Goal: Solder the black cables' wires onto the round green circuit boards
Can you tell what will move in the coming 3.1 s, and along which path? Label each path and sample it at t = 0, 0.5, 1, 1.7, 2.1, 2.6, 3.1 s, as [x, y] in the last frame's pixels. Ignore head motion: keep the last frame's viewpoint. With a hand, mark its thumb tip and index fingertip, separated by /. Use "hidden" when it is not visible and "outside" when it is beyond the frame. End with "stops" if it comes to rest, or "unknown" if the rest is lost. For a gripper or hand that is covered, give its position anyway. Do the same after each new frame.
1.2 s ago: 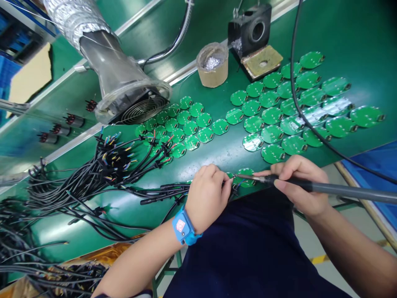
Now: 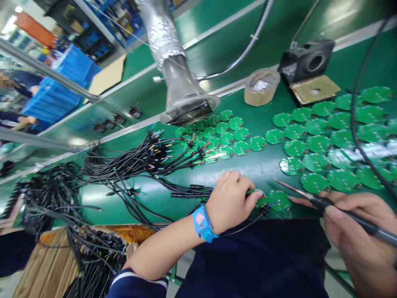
soldering iron: [350, 218] [383, 228] outside outside outside outside outside
black cable with colored wires: [198, 235] [204, 222] [204, 222] [204, 222] hidden hidden hidden
black cable with colored wires: hidden [152, 175] [189, 185] [193, 186] stops
left hand: [253, 190]/[246, 187] [205, 151]/[206, 151] [283, 197]/[281, 200] [281, 196]/[279, 199] [282, 196]/[280, 199] [280, 194]/[279, 200] [278, 193]/[277, 200]
right hand: [321, 207]/[336, 207] [334, 212]/[354, 212] [353, 218]/[366, 223] [347, 218]/[360, 220] [343, 215]/[357, 216] [338, 217]/[351, 216] [346, 217]/[361, 216]

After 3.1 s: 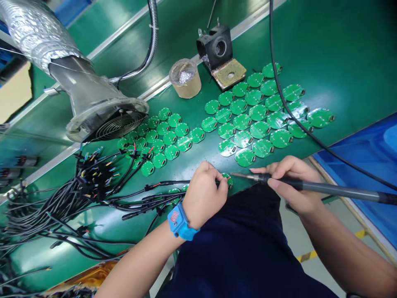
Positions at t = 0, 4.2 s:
soldering iron: [303, 185] [279, 150]
left hand: [224, 179]/[224, 186] [122, 228]/[125, 221]
right hand: [268, 183]/[275, 179] [255, 157]/[257, 148]

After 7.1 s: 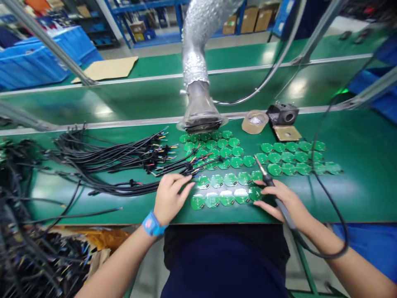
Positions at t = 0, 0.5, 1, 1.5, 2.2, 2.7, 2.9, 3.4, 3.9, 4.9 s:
soldering iron: [277, 199] [276, 217] [240, 248] [234, 246] [241, 242] [238, 250] [236, 254] [225, 253] [222, 253] [234, 235]
left hand: [195, 188]/[195, 180] [192, 186]/[194, 184] [195, 208]/[192, 214] [194, 208]/[192, 212] [194, 209]/[193, 211] [194, 208]/[193, 211] [195, 209]/[192, 211] [195, 209]/[193, 210] [194, 208]/[193, 210] [194, 205]/[192, 209]
right hand: [259, 203]/[263, 195] [257, 208]/[253, 203] [228, 237]/[228, 234] [221, 233]/[221, 231] [227, 233]/[230, 229] unknown

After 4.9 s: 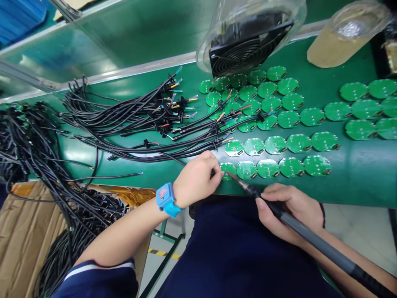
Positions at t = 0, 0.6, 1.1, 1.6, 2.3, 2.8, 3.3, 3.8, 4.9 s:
soldering iron: [284, 216] [341, 215] [371, 231] [341, 249] [317, 240] [323, 243] [296, 241] [316, 230] hidden
black cable with colored wires: hidden hidden [156, 154] [163, 161] stops
left hand: [221, 172]/[218, 178] [221, 173]/[217, 178] [223, 142]/[223, 140] [240, 178]/[241, 177] [243, 180]/[245, 179] [244, 180]/[244, 179] [243, 175]/[239, 179] [241, 173]/[243, 176] [240, 171]/[240, 174]
right hand: [257, 198]/[265, 198] [305, 198]/[318, 196] [328, 208]/[345, 208] [303, 222]/[322, 225] [285, 214]/[296, 216] [289, 215]/[300, 217] [272, 215]/[279, 217] [288, 204]/[296, 206] unknown

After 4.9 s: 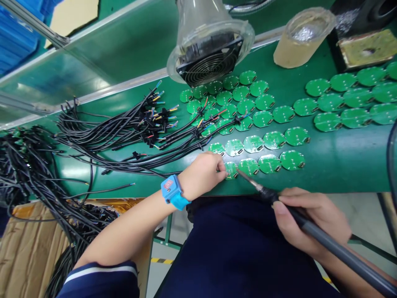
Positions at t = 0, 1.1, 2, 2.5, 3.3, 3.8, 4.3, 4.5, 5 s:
soldering iron: hidden [368, 227] [328, 235] [329, 235] [319, 234] [303, 231] [314, 233] [311, 234] [324, 234]
black cable with colored wires: [150, 171] [158, 170] stops
black cable with colored wires: hidden [167, 153] [162, 163] stops
left hand: [224, 173]/[222, 175] [249, 120]/[248, 124] [246, 173]/[242, 176] [246, 174]/[242, 177] [246, 174]/[241, 176] [246, 173]/[240, 177] [245, 171]/[241, 175] stops

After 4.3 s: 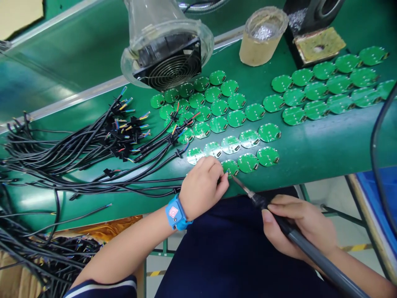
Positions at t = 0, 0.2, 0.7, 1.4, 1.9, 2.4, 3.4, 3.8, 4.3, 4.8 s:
soldering iron: [292, 233] [290, 234] [300, 233] [286, 222] [323, 202] [333, 195] [322, 221] [348, 227] [324, 224] [304, 225]
black cable with colored wires: [136, 182] [136, 182] [136, 182] [136, 182] [135, 183] [149, 179] stops
black cable with colored wires: hidden hidden hidden hidden hidden [114, 176] [155, 170] [154, 171] [156, 171] [157, 170]
left hand: [226, 175]/[223, 179] [226, 175]/[223, 179] [227, 176]/[224, 178] [225, 171]/[223, 177] [227, 172]/[224, 178] [178, 134]/[178, 133] [244, 172]/[240, 173] [243, 173]/[237, 174] [244, 170]/[238, 173] [244, 168]/[238, 173]
right hand: [266, 210]/[273, 210] [264, 211]/[270, 210] [272, 208]/[279, 207] [259, 201]/[267, 200] [295, 191]/[307, 193] [307, 186]/[322, 187] [290, 202]/[301, 204] [306, 206]/[318, 205] [289, 200]/[299, 201] [283, 205]/[290, 206]

